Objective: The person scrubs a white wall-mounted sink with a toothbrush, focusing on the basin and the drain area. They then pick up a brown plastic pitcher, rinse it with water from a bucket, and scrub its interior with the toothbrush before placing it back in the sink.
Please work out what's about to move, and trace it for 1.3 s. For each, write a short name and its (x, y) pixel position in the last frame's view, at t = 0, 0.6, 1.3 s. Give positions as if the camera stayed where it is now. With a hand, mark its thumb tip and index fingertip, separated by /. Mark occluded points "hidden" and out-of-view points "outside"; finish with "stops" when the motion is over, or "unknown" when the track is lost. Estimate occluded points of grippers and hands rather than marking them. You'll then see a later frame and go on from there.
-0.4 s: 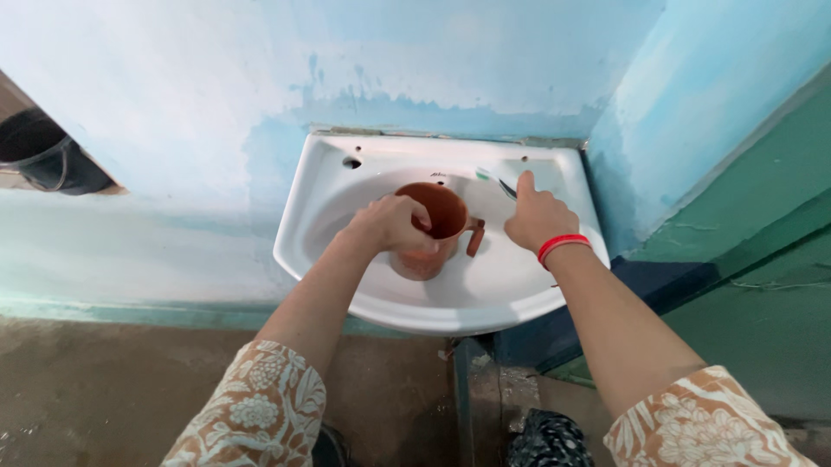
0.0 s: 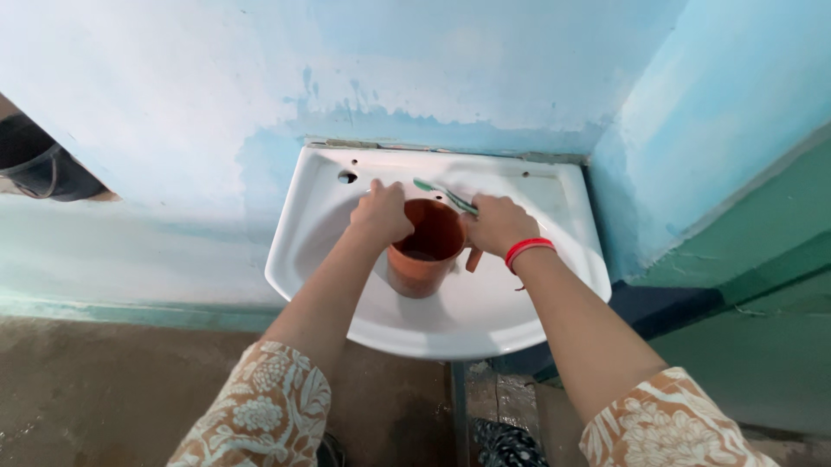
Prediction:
brown plastic pitcher: (426, 245) (432, 219) (364, 237)
green and white toothbrush: (452, 198) (442, 173) (367, 177)
left hand: (401, 230)/(397, 202) (388, 214)/(392, 198) (313, 253)/(305, 239)
right hand: (464, 220)/(475, 221) (468, 200)/(470, 207) (399, 215)/(386, 196)

